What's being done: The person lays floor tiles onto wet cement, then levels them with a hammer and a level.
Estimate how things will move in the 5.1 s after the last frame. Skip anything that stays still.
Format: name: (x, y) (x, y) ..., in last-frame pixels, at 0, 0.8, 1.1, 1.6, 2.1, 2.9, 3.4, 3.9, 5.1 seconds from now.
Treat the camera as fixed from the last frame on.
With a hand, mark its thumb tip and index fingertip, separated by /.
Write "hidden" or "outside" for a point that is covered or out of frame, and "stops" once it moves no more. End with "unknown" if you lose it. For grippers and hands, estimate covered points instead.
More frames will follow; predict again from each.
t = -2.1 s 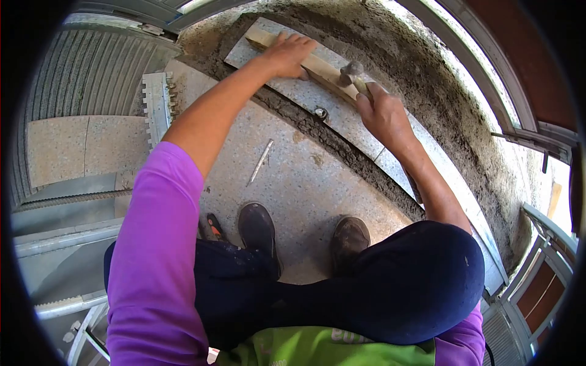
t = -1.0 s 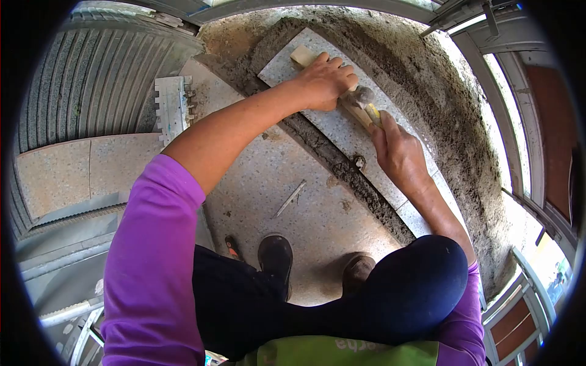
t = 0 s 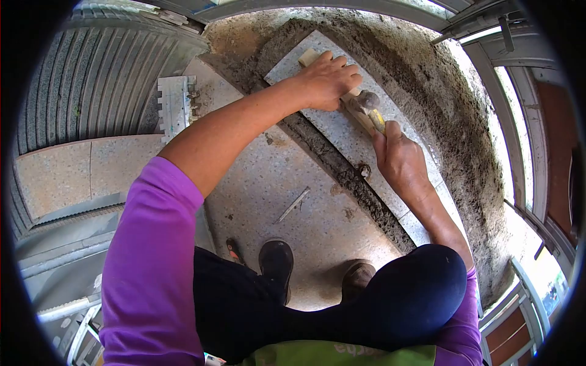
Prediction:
wooden block: (354, 105) (350, 100) (347, 98) (349, 99) (348, 97) (341, 94) (342, 95) (337, 93) (366, 114)
hammer with yellow handle: (375, 117) (373, 113) (367, 105) (368, 104) (366, 103) (359, 99) (357, 99) (355, 98) (447, 150)
left hand: (332, 96)/(348, 84) (329, 94)/(342, 80) (326, 89)/(339, 77) (327, 89)/(340, 75) (325, 90)/(342, 76) (326, 88)/(334, 72) (323, 89)/(333, 73) (321, 96)/(334, 69) (318, 93)/(332, 67)
right hand: (376, 134)/(390, 136) (373, 132)/(388, 134) (367, 123)/(382, 125) (369, 120)/(385, 123) (368, 121)/(382, 122) (361, 118)/(375, 118) (359, 118)/(375, 119) (360, 117)/(374, 119) (436, 162)/(443, 173)

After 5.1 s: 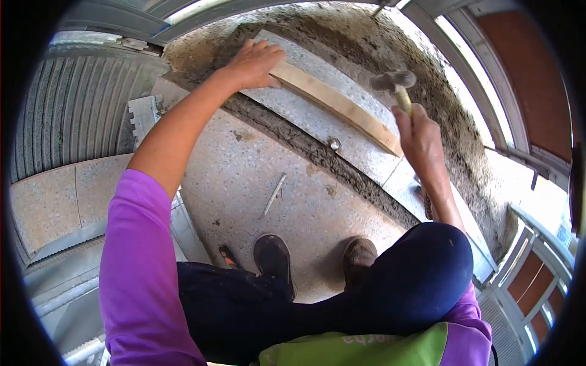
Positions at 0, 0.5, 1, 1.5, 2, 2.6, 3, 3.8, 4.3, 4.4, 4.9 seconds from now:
wooden block: (322, 91) (337, 103) (346, 108) (342, 108) (346, 108) (351, 111) (351, 106) (348, 104) (346, 102) (344, 98) (337, 95)
hammer with yellow handle: (403, 97) (434, 140) (394, 138) (381, 132) (373, 131) (369, 125) (367, 119) (368, 112) (371, 115) (370, 113) (353, 97)
left hand: (274, 83)/(281, 57) (323, 106)/(341, 85) (332, 114)/(346, 92) (329, 111)/(343, 90) (326, 108)/(347, 90) (331, 111)/(350, 93) (332, 107)/(350, 88) (329, 108)/(345, 87) (319, 99)/(334, 79) (317, 96)/(332, 78) (311, 89)/(326, 75)
right hand: (396, 111)/(406, 121) (431, 160)/(437, 165) (406, 165)/(413, 165) (402, 159)/(407, 156) (396, 162)/(401, 164) (398, 157)/(402, 159) (402, 158)/(402, 156) (400, 149)/(399, 147) (398, 145)/(399, 147) (397, 143)/(397, 144) (378, 124)/(383, 125)

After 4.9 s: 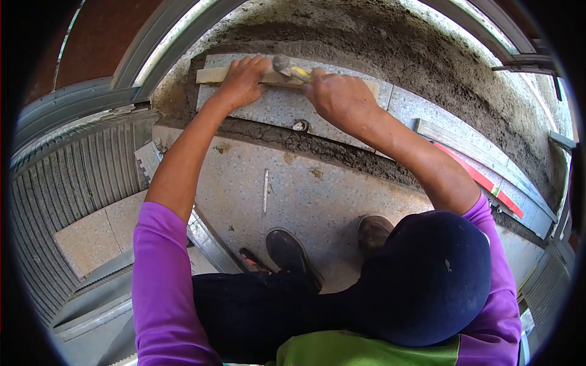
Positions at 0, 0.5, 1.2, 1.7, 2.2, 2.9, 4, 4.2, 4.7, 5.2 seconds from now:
wooden block: (284, 79) (283, 78) (284, 75) (286, 74) (290, 74) (228, 181) (246, 184) (246, 184) (241, 187) (241, 116)
hammer with yellow handle: (299, 73) (286, 74) (259, 63) (282, 76) (412, 222) hidden (412, 238) stops
red spirit level: (494, 189) (494, 189) (494, 189) (494, 189) (494, 189) (494, 189) (489, 188) (476, 174) (457, 152) (426, 86)
left hand: (260, 86)/(266, 66) (257, 84)/(262, 65) (249, 83)/(252, 65) (251, 81)/(253, 56) (280, 85)/(281, 58) (206, 196)/(206, 171) (235, 177)/(243, 158) (255, 155)/(259, 136) (233, 200)/(239, 175) (232, 127)/(237, 103)
right hand: (310, 88)/(322, 86) (298, 87)/(310, 83) (277, 78)/(287, 76) (289, 91)/(304, 93) (431, 219)/(435, 220) (467, 202)/(473, 188) (485, 196)/(488, 191) (480, 186)/(483, 181) (462, 173)/(467, 166) (437, 124)/(444, 112)

